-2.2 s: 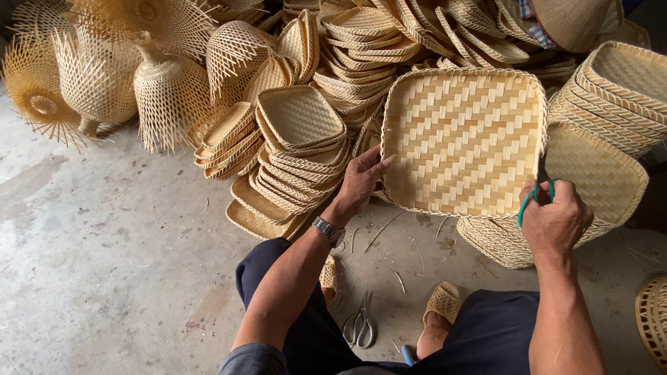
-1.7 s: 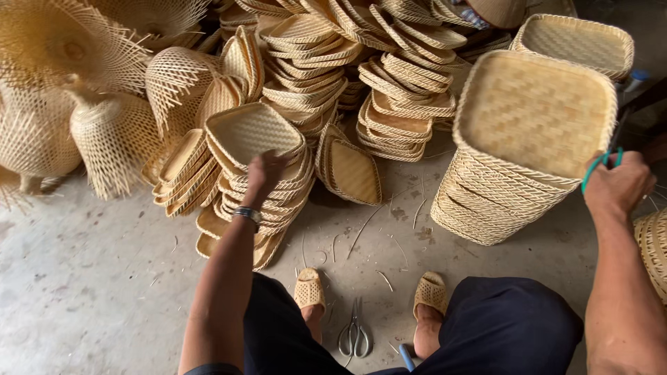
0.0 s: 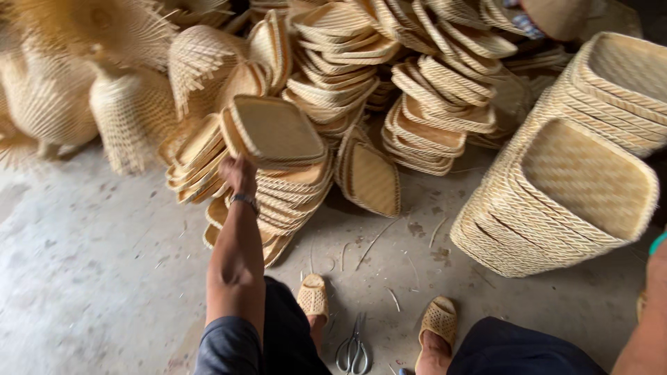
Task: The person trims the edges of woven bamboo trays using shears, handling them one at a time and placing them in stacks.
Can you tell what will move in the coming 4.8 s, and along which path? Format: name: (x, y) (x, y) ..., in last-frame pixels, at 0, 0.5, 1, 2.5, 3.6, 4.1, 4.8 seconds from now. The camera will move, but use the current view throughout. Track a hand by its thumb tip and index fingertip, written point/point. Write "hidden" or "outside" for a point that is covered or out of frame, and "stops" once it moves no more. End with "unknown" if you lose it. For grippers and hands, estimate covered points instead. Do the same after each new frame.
square woven bamboo tray: (276, 130) (204, 62) (407, 106) (404, 187) (406, 214) (409, 199) (404, 202)
green-handled shears: hidden (593, 189) (523, 169) (518, 175) (521, 184) (462, 191) (496, 200)
left hand: (239, 149)/(237, 161) (175, 99)/(175, 92) (305, 157)/(313, 145) (298, 150)/(313, 162) (347, 167)/(325, 145) (351, 168)/(357, 159) (347, 168)/(352, 164)

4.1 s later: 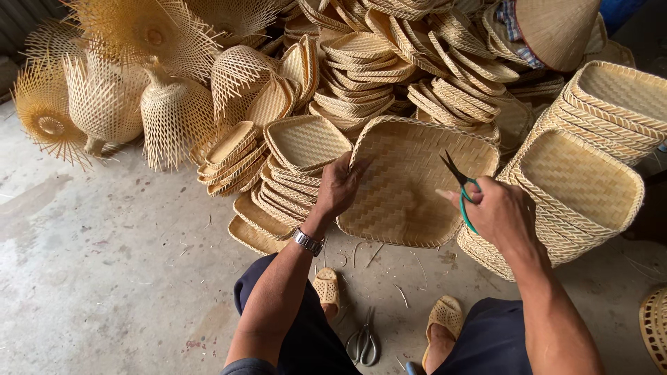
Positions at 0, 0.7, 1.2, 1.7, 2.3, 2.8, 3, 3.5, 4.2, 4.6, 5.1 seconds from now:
square woven bamboo tray: (417, 182) (412, 185) (406, 196) (404, 196) (416, 179) (422, 186) (423, 188) (424, 190) (410, 159) (412, 151) (422, 154)
green-handled shears: (464, 187) (494, 196) (502, 207) (497, 206) (480, 191) (461, 185) (452, 193) (443, 217) (512, 181) (516, 175) (523, 181)
left hand: (367, 163)/(372, 156) (363, 162)/(368, 160) (368, 169)/(356, 178) (366, 168)/(353, 178) (359, 159)/(365, 162) (372, 166)/(377, 160) (373, 166)/(379, 161) (373, 168)/(379, 167) (347, 156)/(353, 148) (348, 154)/(353, 153) (427, 143)/(376, 83)
right hand: (451, 196)/(478, 194) (479, 202)/(482, 207) (489, 216)/(493, 223) (480, 221)/(489, 226) (471, 196)/(493, 199) (452, 188)/(470, 194) (452, 195)/(469, 201) (435, 217)/(449, 217) (485, 182)/(512, 188) (492, 169)/(512, 180) (499, 173)/(508, 176)

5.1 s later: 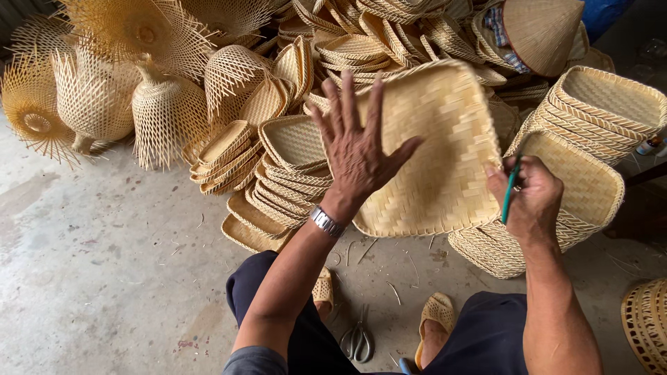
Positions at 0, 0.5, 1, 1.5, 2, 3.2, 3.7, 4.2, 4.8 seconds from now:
square woven bamboo tray: (417, 151) (413, 178) (420, 204) (426, 197) (419, 164) (429, 155) (419, 157) (435, 153) (443, 156)
green-handled shears: (513, 177) (505, 183) (509, 189) (573, 162) (537, 173) (519, 171) (498, 180) stops
left hand: (422, 140)/(375, 80) (422, 131)/(410, 88) (393, 144)/(407, 122) (353, 140)/(363, 127) (337, 139)/(343, 127) (351, 161)/(343, 155) (445, 210)/(445, 189) (424, 204)/(424, 185) (421, 210)/(424, 190)
right hand: (490, 169)/(498, 173) (481, 184)/(492, 178) (486, 199)/(496, 186) (547, 162)/(545, 170) (520, 174)/(514, 180) (489, 168)/(495, 177) (475, 175)/(479, 178) (473, 186)/(506, 183) (475, 183)/(504, 192)

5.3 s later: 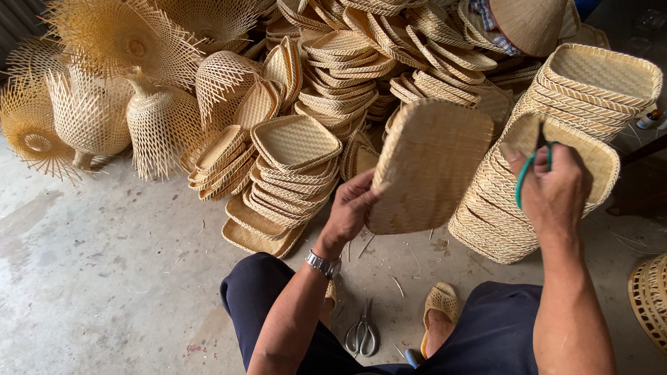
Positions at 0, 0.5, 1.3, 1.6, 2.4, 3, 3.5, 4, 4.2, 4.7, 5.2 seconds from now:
square woven bamboo tray: (429, 167) (422, 143) (438, 116) (427, 120) (409, 137) (414, 147) (430, 115) (469, 134) (514, 128) (559, 164) (558, 159)
green-handled shears: (536, 154) (531, 162) (556, 148) (531, 159) (439, 176) (452, 174) (520, 162) (538, 183) (578, 183) (618, 210) (630, 190)
left hand: (381, 189)/(387, 169) (345, 164)/(349, 149) (354, 156)/(360, 120) (388, 166)/(382, 122) (412, 182)/(406, 142) (408, 183)/(405, 147) (416, 218)/(443, 193) (408, 205)/(441, 191) (395, 200)/(416, 179) (357, 212)/(359, 192) (356, 216)/(359, 196)
right hand: (505, 153)/(532, 169) (512, 165)/(508, 168) (523, 153)/(522, 146) (508, 157)/(519, 155) (433, 185)/(455, 177) (445, 176)/(462, 186) (496, 154)/(513, 168) (526, 185)/(536, 199) (564, 183)/(568, 192) (601, 201)/(605, 209) (604, 192)/(619, 210)

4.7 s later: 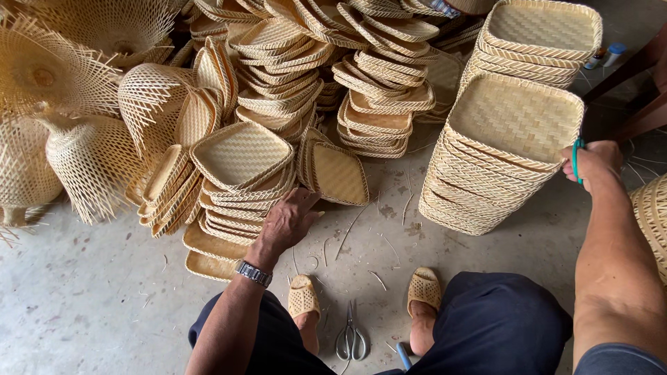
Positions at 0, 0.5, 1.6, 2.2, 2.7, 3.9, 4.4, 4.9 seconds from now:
square woven bamboo tray: (338, 174) (338, 174) (328, 170) (330, 170) (323, 153) (342, 158) (310, 206) (290, 199)
green-handled shears: (577, 156) (586, 136) (383, 251) (387, 244) (403, 218) (451, 140) (428, 168) (395, 169)
left hand: (319, 216)/(317, 194) (320, 219)/(320, 197) (329, 186)/(326, 197) (324, 182)/(319, 184) (283, 150)/(283, 152) (260, 172)/(242, 140) (262, 165)/(265, 161) (260, 179)/(253, 164)
right hand: (560, 151)/(566, 157) (561, 141)/(579, 157) (390, 259)/(398, 246) (391, 256)/(402, 244) (395, 222)/(417, 218) (426, 142)/(432, 150) (403, 171)/(416, 167) (382, 187)/(412, 174)

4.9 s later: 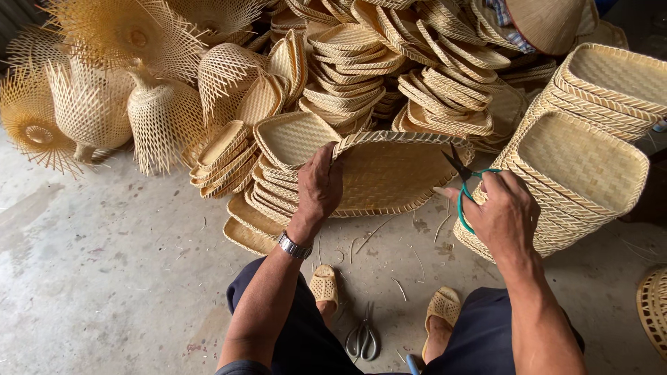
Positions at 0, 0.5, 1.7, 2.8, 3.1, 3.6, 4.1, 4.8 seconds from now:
square woven bamboo tray: (398, 174) (395, 184) (393, 234) (390, 231) (399, 221) (426, 174) (441, 170) (433, 199)
green-handled shears: (466, 179) (470, 183) (453, 199) (450, 201) (479, 214) (542, 194) (557, 161) (518, 121)
left hand: (340, 160)/(339, 146) (353, 163)/(351, 146) (380, 179)/(377, 159) (376, 175)/(374, 158) (364, 164)/(363, 149) (348, 151)/(350, 139) (348, 153)/(349, 137) (353, 152)/(366, 147)
right hand: (449, 193)/(481, 187) (454, 194)/(480, 194) (442, 208)/(462, 223) (433, 220)/(471, 223) (461, 220)/(470, 215) (521, 205)/(527, 215) (530, 174)/(541, 185) (507, 138)/(503, 135)

